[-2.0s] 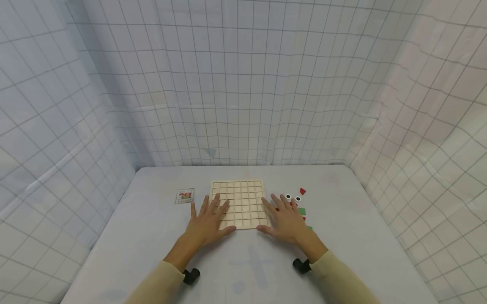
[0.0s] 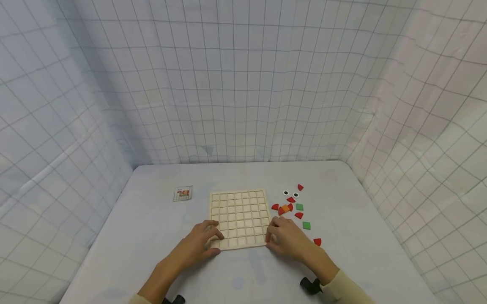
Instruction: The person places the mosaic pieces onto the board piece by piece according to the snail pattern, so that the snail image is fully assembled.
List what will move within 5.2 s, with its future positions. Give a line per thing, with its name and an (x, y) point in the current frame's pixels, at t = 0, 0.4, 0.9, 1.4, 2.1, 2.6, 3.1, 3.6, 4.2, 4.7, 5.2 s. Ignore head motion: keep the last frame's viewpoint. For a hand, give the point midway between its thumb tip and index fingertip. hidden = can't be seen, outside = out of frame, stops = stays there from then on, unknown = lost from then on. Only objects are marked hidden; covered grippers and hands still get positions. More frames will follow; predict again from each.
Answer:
white eye piece with black pupil: (286, 193) (286, 193) (286, 193) (286, 193) (286, 193) (286, 193) (284, 193) (274, 192) (252, 196) (232, 204) (228, 205)
right hand: (259, 245) (261, 247) (272, 220) (274, 209) (276, 195) (276, 194) (274, 194) (266, 194) (242, 197) (224, 205) (220, 206)

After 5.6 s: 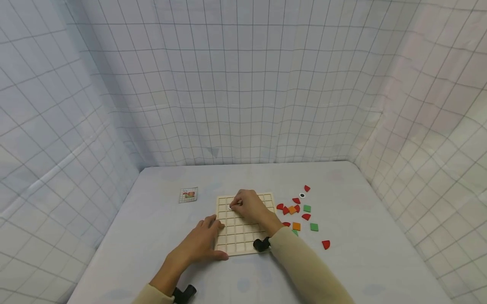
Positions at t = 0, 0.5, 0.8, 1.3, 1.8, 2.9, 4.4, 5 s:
white eye piece with black pupil: (302, 195) (302, 195) (302, 195) (302, 195) hidden (302, 195) (297, 193) (283, 195)
right hand: (223, 207) (221, 207) (224, 208) (247, 205) (273, 204) (293, 196) (290, 194) (275, 196)

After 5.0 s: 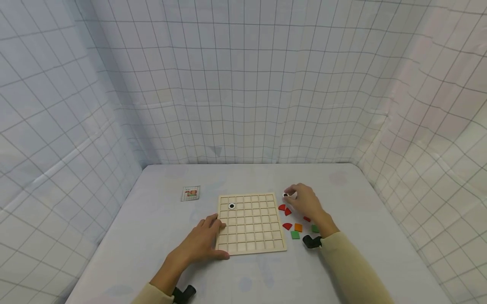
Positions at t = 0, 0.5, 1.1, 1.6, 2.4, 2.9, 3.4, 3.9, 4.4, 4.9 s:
white eye piece with black pupil: (285, 195) (271, 198) (258, 202) (247, 204) (243, 205) stops
right hand: (277, 196) (262, 199) (248, 203) (238, 206) (236, 206) (233, 206) (233, 206) (234, 208) (248, 207) (265, 206)

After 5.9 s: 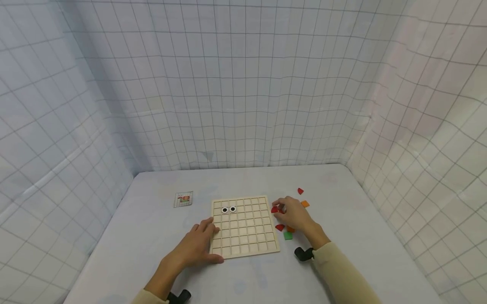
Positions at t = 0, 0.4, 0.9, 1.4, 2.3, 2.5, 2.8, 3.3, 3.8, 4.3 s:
red quarter-circle piece: (275, 209) (275, 210) (276, 212) (273, 208) (252, 209) (246, 211) (238, 213) (227, 216) stops
right hand: (266, 211) (265, 212) (265, 212) (263, 206) (244, 206) (239, 208) (231, 211) (220, 214) stops

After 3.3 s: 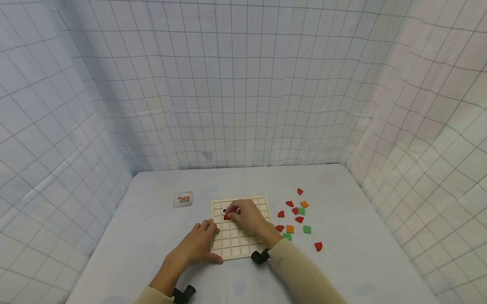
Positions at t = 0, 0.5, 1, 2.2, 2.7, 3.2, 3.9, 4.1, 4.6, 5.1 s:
right hand: (219, 215) (218, 216) (218, 217) (238, 219) (261, 221) (271, 228) (269, 230) (269, 230) (269, 226) (265, 225)

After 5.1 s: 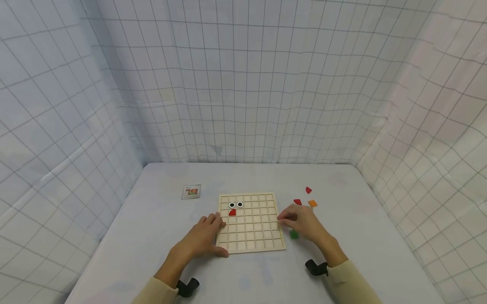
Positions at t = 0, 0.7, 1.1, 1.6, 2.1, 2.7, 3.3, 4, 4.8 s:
red quarter-circle piece: (280, 220) (273, 215) (265, 213) (252, 211) (244, 210) stops
right hand: (272, 222) (265, 215) (257, 212) (243, 209) (236, 209) (232, 209) (232, 210) (233, 213) (240, 219)

